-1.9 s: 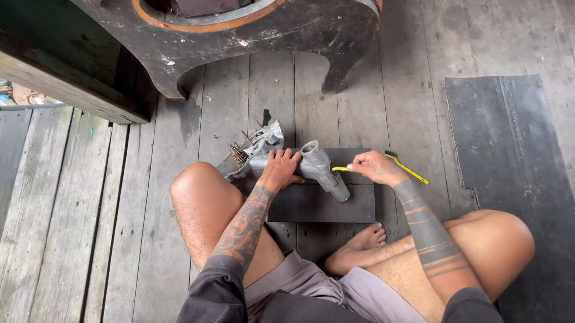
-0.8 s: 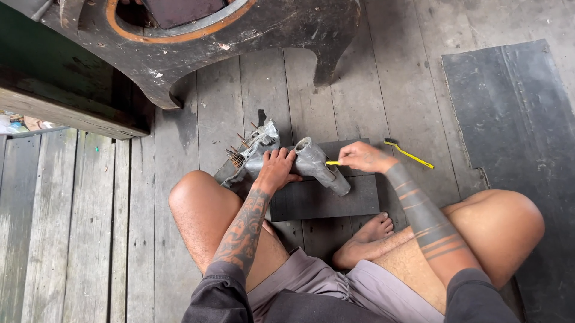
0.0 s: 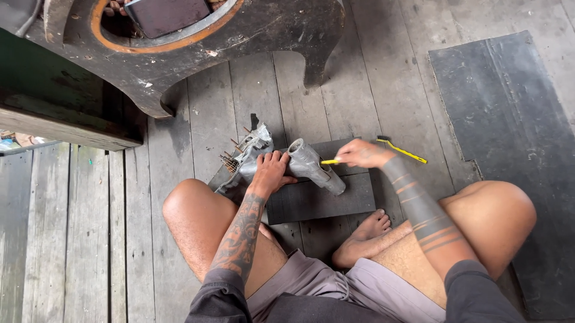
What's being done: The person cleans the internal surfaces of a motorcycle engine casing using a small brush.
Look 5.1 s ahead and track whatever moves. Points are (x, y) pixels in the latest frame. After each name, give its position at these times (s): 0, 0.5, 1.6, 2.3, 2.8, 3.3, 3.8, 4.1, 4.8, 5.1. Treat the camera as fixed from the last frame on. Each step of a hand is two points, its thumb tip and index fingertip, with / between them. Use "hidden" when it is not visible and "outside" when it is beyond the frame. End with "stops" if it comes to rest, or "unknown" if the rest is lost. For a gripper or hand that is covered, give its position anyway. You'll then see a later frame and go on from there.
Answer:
right hand: (338, 158)/(336, 158) (343, 157)/(341, 158) (346, 158)/(339, 160) (342, 159)/(337, 163) (347, 159)/(345, 159) (332, 164)/(330, 168) (352, 158)/(347, 158) (351, 162)/(350, 165) (347, 153)/(347, 157) (339, 163)/(340, 166)

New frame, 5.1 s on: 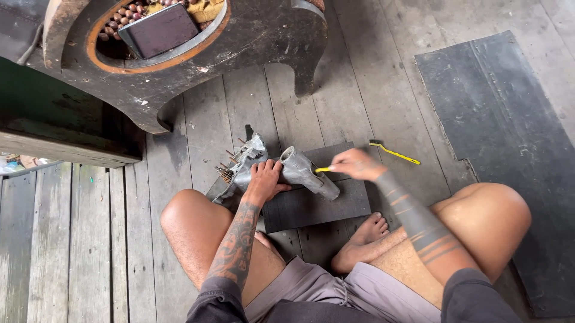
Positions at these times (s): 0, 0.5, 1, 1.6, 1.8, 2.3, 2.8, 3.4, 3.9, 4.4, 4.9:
right hand: (332, 168)/(333, 171) (324, 169)/(327, 173) (341, 163)/(340, 169) (325, 169)/(327, 173) (336, 164)/(335, 169) (342, 161)/(343, 168) (330, 164)/(329, 170) (332, 163)/(333, 168) (342, 162)/(341, 166) (331, 166)/(333, 170) (320, 170)/(322, 173)

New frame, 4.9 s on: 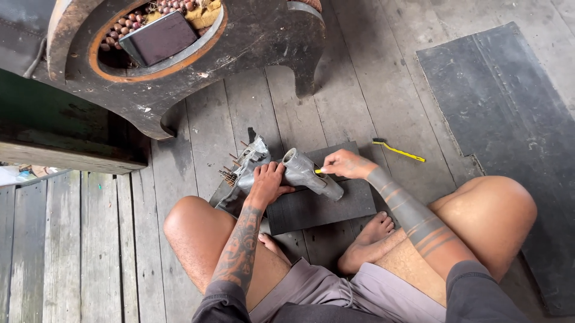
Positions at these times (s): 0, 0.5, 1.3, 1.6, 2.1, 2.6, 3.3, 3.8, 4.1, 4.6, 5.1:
small yellow wire brush: (319, 171) (322, 170) (323, 169) (323, 170) (318, 172) (330, 169) (331, 167) (337, 167) (335, 166) (345, 159) (328, 169)
right hand: (323, 171)/(325, 174) (326, 167)/(330, 171) (328, 169)/(332, 172) (331, 169)/(335, 174) (319, 173)/(322, 177) (340, 167)/(342, 171) (341, 165)/(339, 165) (351, 162)/(351, 164) (346, 165)/(348, 167) (362, 157)/(362, 157) (334, 169)/(333, 170)

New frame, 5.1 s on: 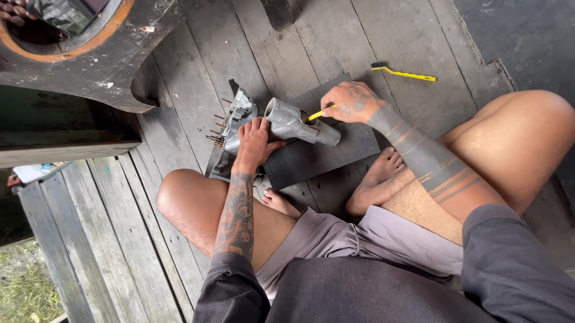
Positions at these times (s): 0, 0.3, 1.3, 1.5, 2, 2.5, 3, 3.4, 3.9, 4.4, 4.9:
small yellow wire brush: (318, 114) (344, 99) (327, 112) (322, 112) (322, 113) (323, 113) (321, 113) (316, 114) (329, 112) (326, 107) (325, 113)
right hand: (325, 112)/(325, 113) (359, 94)/(361, 96) (343, 105)/(347, 105) (335, 107)/(339, 107) (335, 110)/(338, 109) (336, 107)/(339, 109) (330, 108)/(336, 113) (324, 110)/(329, 112) (343, 104)/(345, 107) (337, 101)/(343, 103) (339, 108)/(340, 109)

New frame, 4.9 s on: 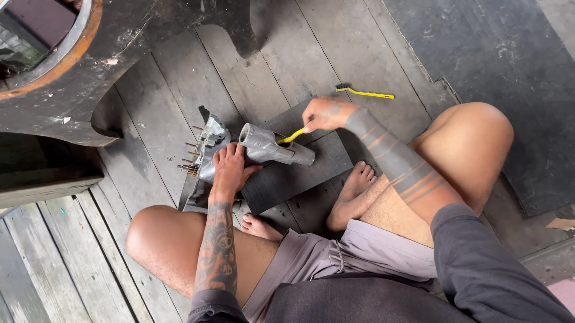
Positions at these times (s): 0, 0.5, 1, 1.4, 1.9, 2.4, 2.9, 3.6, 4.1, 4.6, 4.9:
small yellow wire brush: (296, 135) (300, 128) (292, 131) (292, 131) (289, 138) (289, 144) (296, 144) (295, 144) (306, 135) (297, 141) (315, 129)
left hand: (263, 168)/(243, 149) (265, 169)/(245, 149) (264, 168)/(244, 149) (264, 168)/(244, 149) (265, 170)/(245, 147) (269, 169)/(248, 146) (275, 165)/(257, 137) (273, 168)/(256, 141) (267, 169)/(250, 144) (267, 171)/(249, 151) (267, 171)/(250, 151)
right hand: (308, 130)/(309, 130) (309, 123)/(312, 121) (295, 131)/(295, 128) (297, 131)/(299, 128) (292, 141)/(298, 136) (294, 145)/(294, 142) (297, 147)/(294, 142) (295, 147)/(293, 144) (320, 137)/(317, 132) (305, 142)/(303, 139) (327, 131)/(324, 124)

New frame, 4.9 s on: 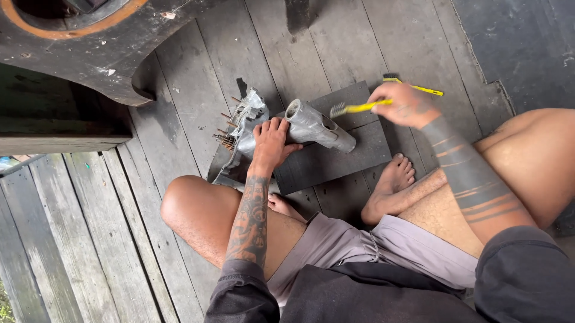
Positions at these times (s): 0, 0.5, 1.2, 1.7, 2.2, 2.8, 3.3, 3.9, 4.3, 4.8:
small yellow wire brush: (361, 108) (355, 113) (349, 111) (351, 108) (350, 115) (333, 123) (355, 116) (346, 119) (350, 116) (338, 124)
right hand: (376, 111)/(372, 104) (369, 115)/(364, 110) (362, 115)/(356, 109) (363, 110)/(358, 103) (360, 117)/(355, 113) (359, 126)/(353, 120) (350, 131)/(345, 125) (352, 124)/(344, 121) (358, 121)/(349, 115) (350, 124)/(341, 125)

